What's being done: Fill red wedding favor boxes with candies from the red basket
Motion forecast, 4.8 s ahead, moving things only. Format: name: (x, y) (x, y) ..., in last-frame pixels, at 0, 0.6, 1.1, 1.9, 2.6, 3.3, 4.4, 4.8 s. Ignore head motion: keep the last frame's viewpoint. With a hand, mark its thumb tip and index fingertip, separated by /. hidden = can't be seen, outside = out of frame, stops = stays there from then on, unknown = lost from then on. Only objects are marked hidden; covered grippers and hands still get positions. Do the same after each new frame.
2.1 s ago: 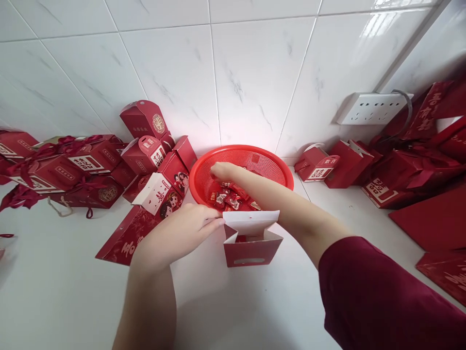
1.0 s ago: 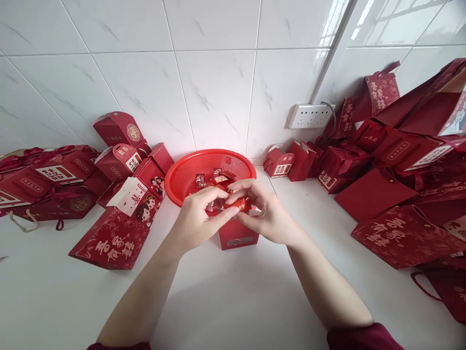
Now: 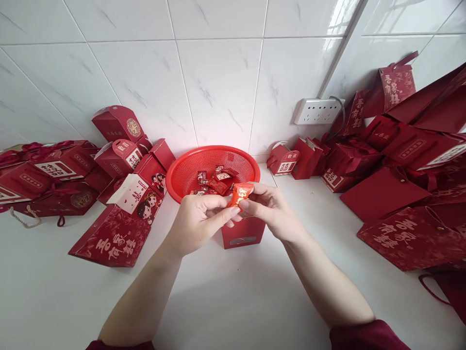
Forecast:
red favor box with window: (243, 231) (243, 231) (243, 231) (246, 239) (251, 236) (239, 234) (136, 205) (144, 147)
small orange-red candy: (241, 194) (242, 200) (241, 206) (248, 210) (253, 241) hidden hidden hidden
red plastic basket: (213, 174) (213, 174) (213, 174) (213, 174) (213, 174) (213, 174) (213, 174) (227, 187)
left hand: (239, 208)/(240, 215) (241, 212)/(231, 230) (233, 209)/(229, 218) (239, 247)/(228, 233) (248, 243)/(231, 232) (227, 223)/(225, 232) (93, 206)/(89, 206) (123, 149)/(123, 157)
right hand: (238, 203)/(241, 206) (241, 207)/(242, 215) (249, 205)/(251, 209) (262, 204)/(260, 206) (257, 228)/(244, 231) (247, 214)/(249, 226) (232, 211)/(226, 207) (248, 217)/(250, 224)

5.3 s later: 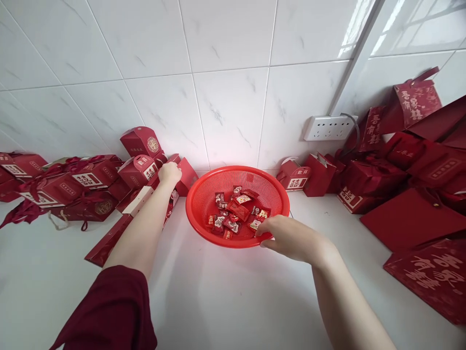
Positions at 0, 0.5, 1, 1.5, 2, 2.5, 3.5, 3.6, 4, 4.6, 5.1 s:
red plastic basket: (237, 206) (236, 203) (237, 202) (236, 201) (228, 199) (216, 195) (215, 196) stops
red favor box with window and white flap: (319, 175) (319, 175) (319, 175) (319, 175) (319, 175) (319, 175) (317, 169) (316, 169) (318, 168) (331, 187) (241, 252)
left hand: (183, 169)/(177, 167) (184, 163)/(178, 161) (178, 162)/(172, 159) (185, 164)/(182, 161) (203, 164)/(199, 160) (243, 225)/(243, 222) (251, 224)/(244, 221) (251, 224)/(245, 221) (251, 224)/(244, 223) (254, 222)/(252, 216) (225, 221)/(214, 246)
right hand: (266, 240)/(269, 249) (261, 239)/(261, 247) (258, 239)/(263, 246) (256, 239)/(262, 247) (245, 234)/(246, 244) (332, 188)/(319, 186) (312, 169)/(315, 162) (314, 173)/(314, 164) (318, 180)/(318, 167) (359, 170)/(352, 161) (254, 247)/(240, 235)

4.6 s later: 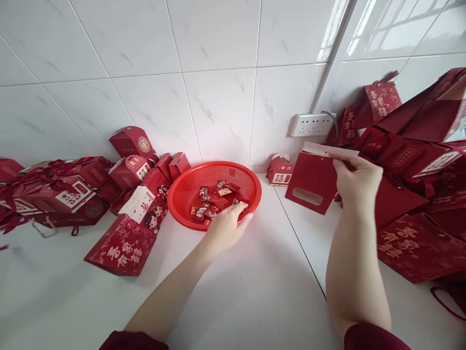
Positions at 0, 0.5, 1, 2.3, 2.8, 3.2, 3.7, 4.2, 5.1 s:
red favor box with window and white flap: (315, 178) (240, 238) (251, 206) hidden (235, 246) (229, 247) (231, 248) (235, 247) (235, 247)
red and gold bride-and-groom candy packet: hidden hidden hidden hidden hidden hidden (226, 183) (245, 185) (218, 195)
left hand: (249, 213)/(247, 209) (223, 211)/(214, 236) (231, 227)/(243, 210) unknown
right hand: (337, 162)/(331, 155) (251, 233)/(237, 223) (268, 225)/(260, 229) (280, 191)/(284, 169) (217, 200)/(221, 200) (212, 209)/(213, 203) (227, 182)/(223, 182) (242, 183)/(238, 182) (228, 191)/(231, 194)

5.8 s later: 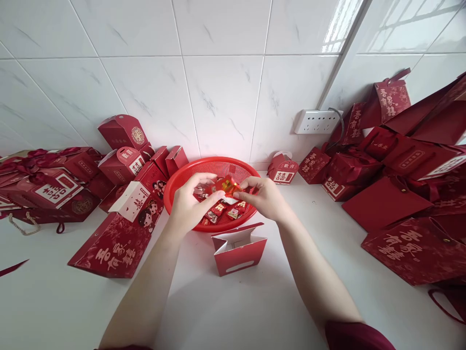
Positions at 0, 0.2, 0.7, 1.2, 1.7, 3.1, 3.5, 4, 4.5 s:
red and gold bride-and-groom candy packet: (228, 187) (230, 182) (229, 189) (228, 184) (235, 184) (240, 243) (242, 223) (231, 241) (231, 241)
left hand: (223, 193)/(218, 182) (226, 193)/(225, 189) (224, 194)/(219, 201) (227, 196)/(226, 194) (229, 199)/(224, 192) (227, 245)/(240, 229) (230, 251)/(233, 228) (227, 247)/(244, 233) (222, 244)/(236, 253)
right hand: (233, 194)/(237, 196) (236, 186)/(238, 189) (233, 194)/(233, 197) (232, 191)/(229, 190) (236, 198)/(233, 187) (262, 233)/(258, 239) (262, 229)/(269, 234) (260, 217)/(255, 222) (241, 199)/(234, 201)

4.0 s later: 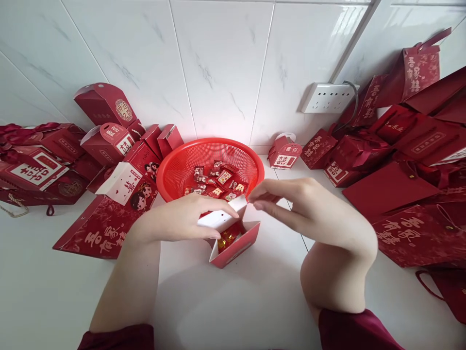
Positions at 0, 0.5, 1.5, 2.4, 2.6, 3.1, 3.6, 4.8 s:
dark red foil candy with gold label: hidden hidden (227, 166) (225, 170) (218, 168) (218, 173) (220, 173) (228, 172)
left hand: (221, 234)/(240, 219) (216, 230)/(231, 239) (222, 196)/(229, 196) (213, 171)/(213, 169) (218, 175)/(219, 168) (220, 180)/(228, 179) (214, 178)/(222, 181) (216, 180)/(218, 177)
right hand: (259, 203)/(253, 207) (237, 183)/(230, 186) (234, 170)/(225, 161) (220, 181)/(228, 180) (225, 175)/(228, 174) (225, 181)/(227, 180) (228, 181)/(227, 184) (240, 167)/(241, 184)

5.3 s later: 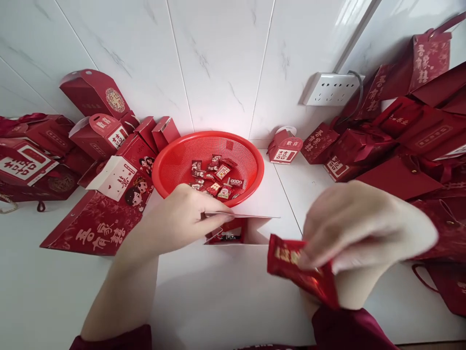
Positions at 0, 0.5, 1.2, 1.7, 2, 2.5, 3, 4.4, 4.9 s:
red favor box with window and white flap: (240, 229) (239, 229) (238, 227) (232, 242) (232, 239) (229, 227) (220, 228) (231, 232) (231, 232)
dark red foil candy with gold label: (301, 269) (267, 201) (221, 219) (221, 219) (221, 219) (221, 219) (221, 219) hidden hidden
small white and gold candy: hidden hidden hidden hidden hidden hidden hidden (243, 170) (223, 198)
right hand: (322, 268)/(294, 271) (282, 196)/(277, 199) (252, 197)/(250, 200) (220, 184)/(223, 189) (224, 196)/(225, 194) (200, 195)/(192, 199) (199, 192)/(196, 189) (255, 167)/(258, 174) (226, 207)/(222, 216)

